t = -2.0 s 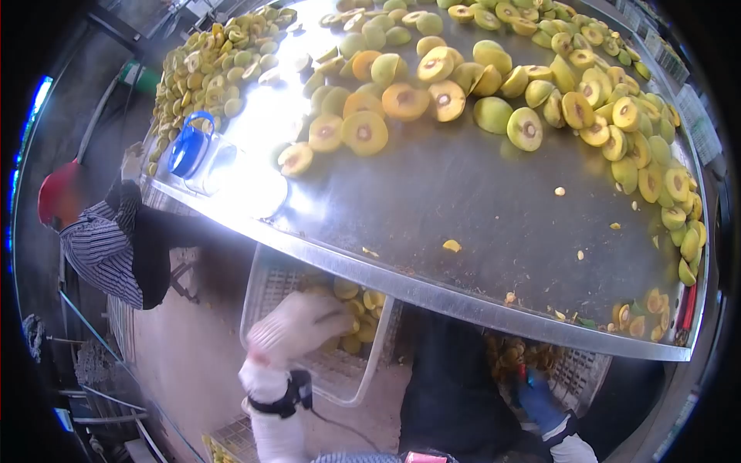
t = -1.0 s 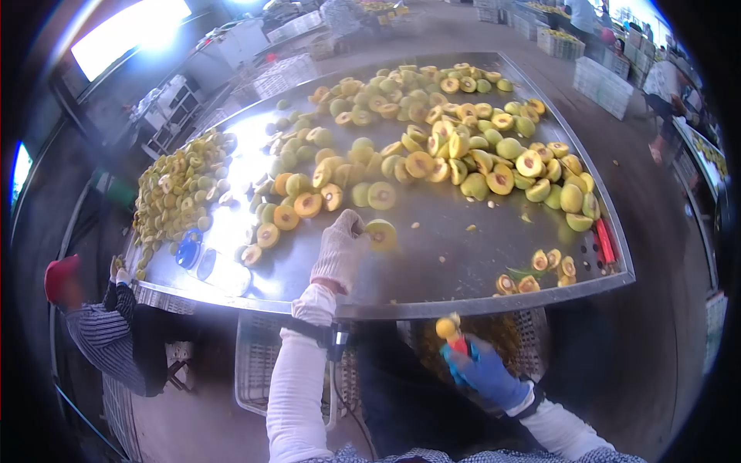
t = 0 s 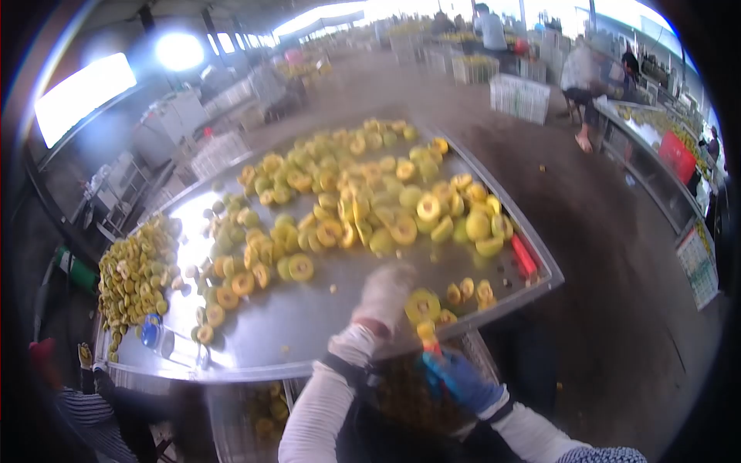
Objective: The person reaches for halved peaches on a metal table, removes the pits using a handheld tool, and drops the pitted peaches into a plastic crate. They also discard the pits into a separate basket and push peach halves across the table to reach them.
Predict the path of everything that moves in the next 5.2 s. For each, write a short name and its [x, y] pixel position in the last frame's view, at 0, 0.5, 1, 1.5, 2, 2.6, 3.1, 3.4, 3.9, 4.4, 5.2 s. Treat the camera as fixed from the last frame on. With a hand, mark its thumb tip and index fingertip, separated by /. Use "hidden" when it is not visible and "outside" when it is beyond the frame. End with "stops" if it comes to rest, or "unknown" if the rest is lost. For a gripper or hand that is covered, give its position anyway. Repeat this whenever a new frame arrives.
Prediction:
red-handled pitting tool: [431, 344] [441, 348] [424, 388] [423, 385] [419, 398] [414, 401] [412, 404] [412, 403] [415, 404] [413, 405] [428, 383]
peach half: [423, 307] [417, 299] [402, 367] [403, 371] [412, 379] [405, 381] [409, 385] [409, 388] [410, 383] [419, 383] hidden
left hand: [415, 280]/[414, 270] [425, 301]/[405, 287] [389, 364]/[392, 357] [380, 368]/[394, 356] [402, 363]/[412, 364] [392, 369]/[410, 366] [408, 368]/[414, 371] [409, 368]/[414, 371] [402, 363]/[419, 372] [416, 368]/[425, 375] [298, 349]/[290, 337]
right hand: [428, 354]/[419, 368] [444, 350]/[427, 368] [425, 389]/[419, 396] [418, 398]/[425, 386] [408, 414]/[405, 404] [403, 412]/[401, 410] [401, 411]/[403, 421] [402, 410]/[405, 424] [403, 414]/[403, 398] [400, 413]/[396, 410] [423, 386]/[422, 402]

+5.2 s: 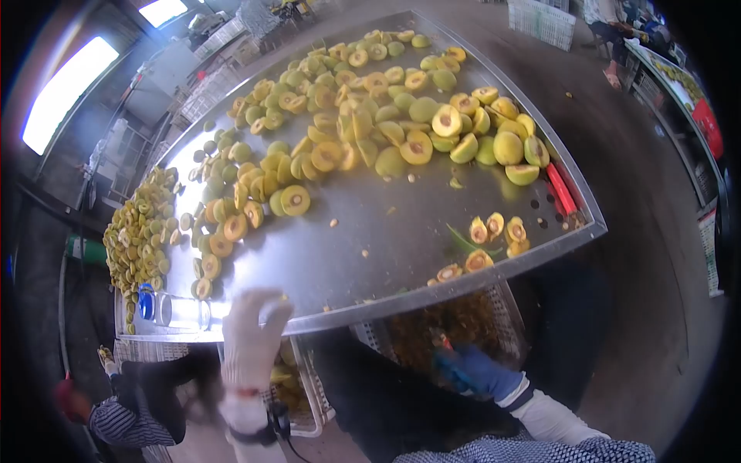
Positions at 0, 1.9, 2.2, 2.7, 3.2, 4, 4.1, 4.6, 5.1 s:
red-handled pitting tool: [445, 343] hidden hidden [439, 339] [440, 340] [413, 359] [416, 355] [436, 348] [432, 359]
peach half: hidden hidden hidden hidden [309, 251] [387, 351] [390, 350] [403, 346] [400, 350]
pile of peach halves: [382, 127] [415, 190] [397, 202] [390, 220] stops
left hand: [288, 309]/[278, 296] [407, 89]/[396, 85] [360, 128]/[360, 120] [315, 212]/[311, 192] [294, 237]/[283, 218] [348, 352]/[380, 315] [355, 348]/[382, 315] [378, 356]/[386, 317] [390, 353]/[384, 335]
right hand: [439, 347]/[437, 364] [449, 344]/[449, 352] [444, 351]/[448, 343] [434, 345]/[434, 356] [426, 359]/[422, 360] [406, 375]/[416, 364] [406, 371]/[419, 360] [421, 361]/[419, 350] [423, 375]/[431, 366]

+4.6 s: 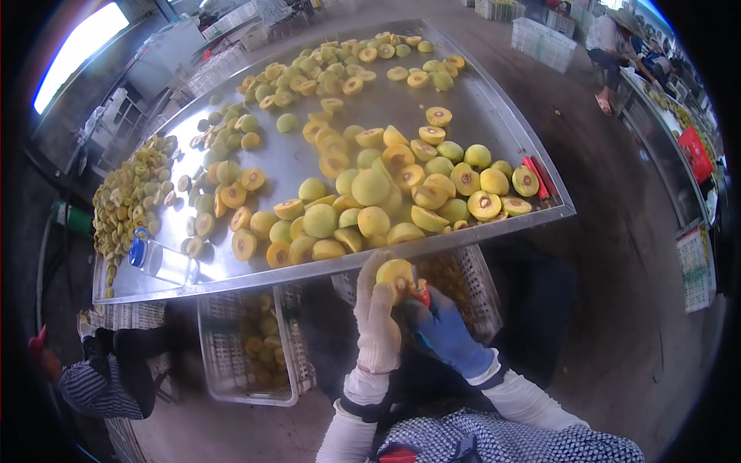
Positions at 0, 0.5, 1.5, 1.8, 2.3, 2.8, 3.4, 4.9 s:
red-handled pitting tool: [421, 295] [417, 309] [412, 320] [410, 317] [408, 323] [433, 314] [421, 307] [411, 311]
peach half: [396, 279] [389, 293] [400, 295] [411, 296] [408, 303] [353, 311] hidden hidden
peach half: [321, 220] [321, 220] [321, 220] [321, 220] [321, 220] [321, 220] [297, 210] [392, 299]
left hand: [375, 282]/[381, 256] [381, 293]/[374, 280] [404, 284]/[408, 277] [410, 283]/[414, 281] [401, 289]/[414, 287] [326, 295]/[349, 286] [313, 222]/[308, 206] [372, 286]/[385, 278]
right hand: [408, 306]/[406, 299] [409, 323]/[415, 318] [408, 323]/[405, 347] [410, 319]/[404, 345] [405, 329]/[405, 352] [442, 310]/[432, 339] [420, 310]/[412, 334] [404, 321]/[402, 321]

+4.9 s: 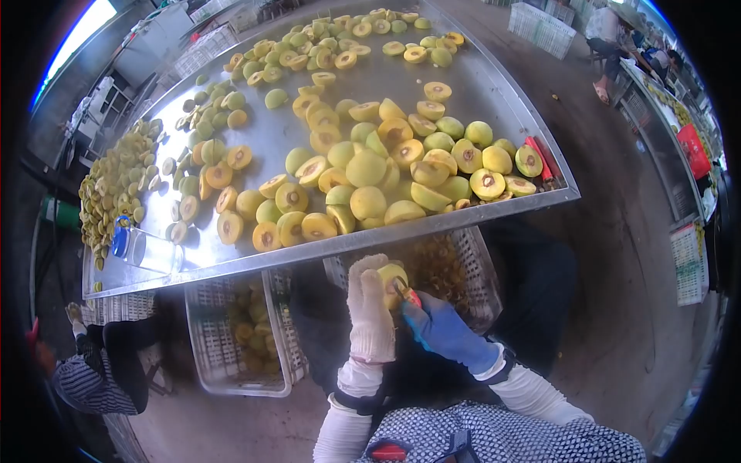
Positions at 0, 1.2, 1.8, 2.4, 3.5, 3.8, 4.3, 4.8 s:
red-handled pitting tool: [411, 296] [406, 297] [406, 296] [404, 303] [401, 325] [403, 332] [399, 333] [418, 308]
peach half: [391, 284] [394, 285] [388, 278] [402, 282] [407, 299] [411, 303] [405, 302] hidden
left hand: [370, 270]/[383, 260] [384, 254]/[395, 268] [385, 271]/[391, 266] [403, 268]/[400, 273] [417, 286]/[423, 288] [414, 283]/[422, 285] [391, 277]/[420, 294] [243, 252]/[225, 241]
right hand: [404, 308]/[401, 307] [401, 308]/[409, 302] [399, 309]/[398, 305] [396, 312]/[396, 307] [404, 312]/[403, 348] [405, 321]/[400, 354] [398, 327]/[394, 357] [420, 294]/[415, 322]

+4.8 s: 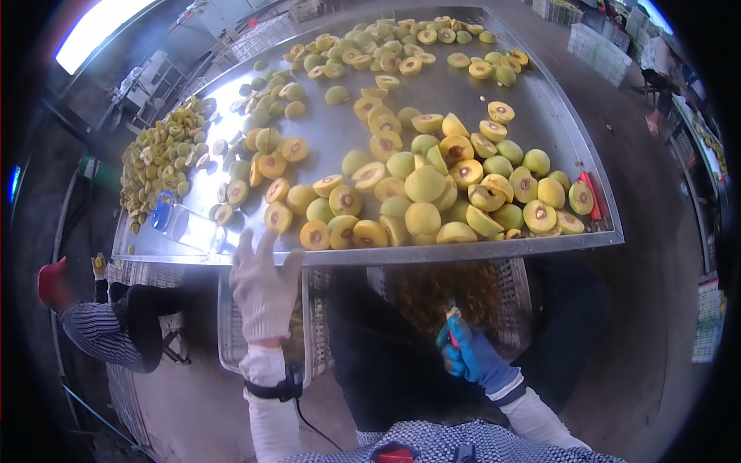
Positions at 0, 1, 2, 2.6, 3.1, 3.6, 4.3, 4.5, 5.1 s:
red-handled pitting tool: [453, 329] [431, 302] [431, 308] [433, 306] [434, 302] [434, 307] [432, 329] [429, 338] [413, 359]
peach half: [343, 231] [400, 273] [419, 287] [419, 286] [424, 283] [426, 289] [439, 309] [443, 314] [394, 321]
left hand: [291, 250]/[275, 236] [392, 279]/[383, 255] [398, 270]/[403, 265] [393, 263]/[417, 262] [408, 264]/[421, 262] [417, 280]/[422, 257] [444, 295]/[450, 302] [440, 295]/[453, 299] [361, 289]/[405, 304]
right hand: [458, 316]/[447, 342] [422, 315]/[417, 310] [420, 316]/[411, 312] [422, 317]/[426, 300] [426, 316]/[431, 301] [421, 320]/[419, 319] [428, 333]/[423, 362] [435, 332]/[425, 367] [406, 370]/[399, 361]

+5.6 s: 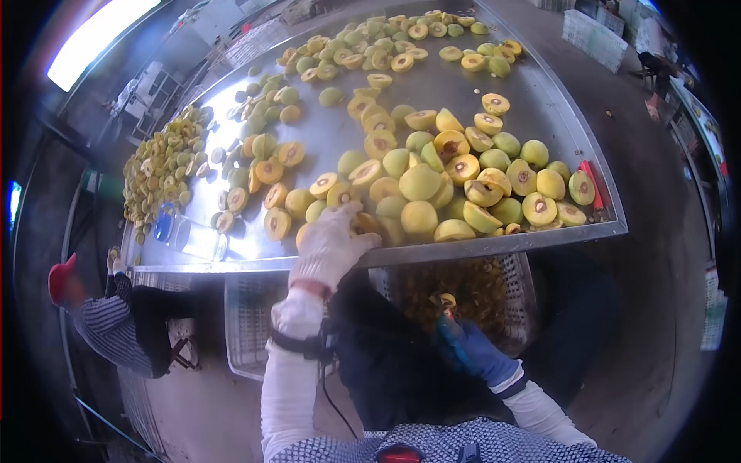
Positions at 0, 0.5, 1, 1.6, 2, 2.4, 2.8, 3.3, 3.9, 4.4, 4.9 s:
red-handled pitting tool: [448, 313] [433, 283] [445, 310] [446, 318] [444, 319] [436, 328] [433, 347] [476, 316] [441, 328] [414, 305] [422, 315]
peach half: [366, 226] [402, 270] [420, 293] [432, 300] [435, 298] [433, 310] [444, 322] [298, 303] hidden hidden hidden
peach half: [306, 236] [306, 236] [306, 236] [306, 236] [306, 236] [306, 236] [306, 236] [306, 236] [312, 225] [395, 286] [408, 298]
left hand: [363, 233]/[345, 211] [395, 267]/[393, 247] [418, 284]/[409, 272] [419, 283]/[430, 277] [425, 284]/[433, 277] [436, 289]/[443, 292] [443, 305]/[458, 311] [317, 293]/[306, 283] [317, 234]/[302, 217] [370, 276]/[375, 268] [393, 278]/[414, 281]
right hand: [444, 318]/[438, 340] [429, 297]/[423, 324] [438, 321]/[429, 329] [438, 324]/[432, 339] [435, 323]/[431, 336] [427, 334]/[423, 349] [437, 340]/[428, 370] [476, 310]/[465, 339] [438, 332]/[435, 354] [402, 314]/[404, 307] [410, 323]/[407, 317]

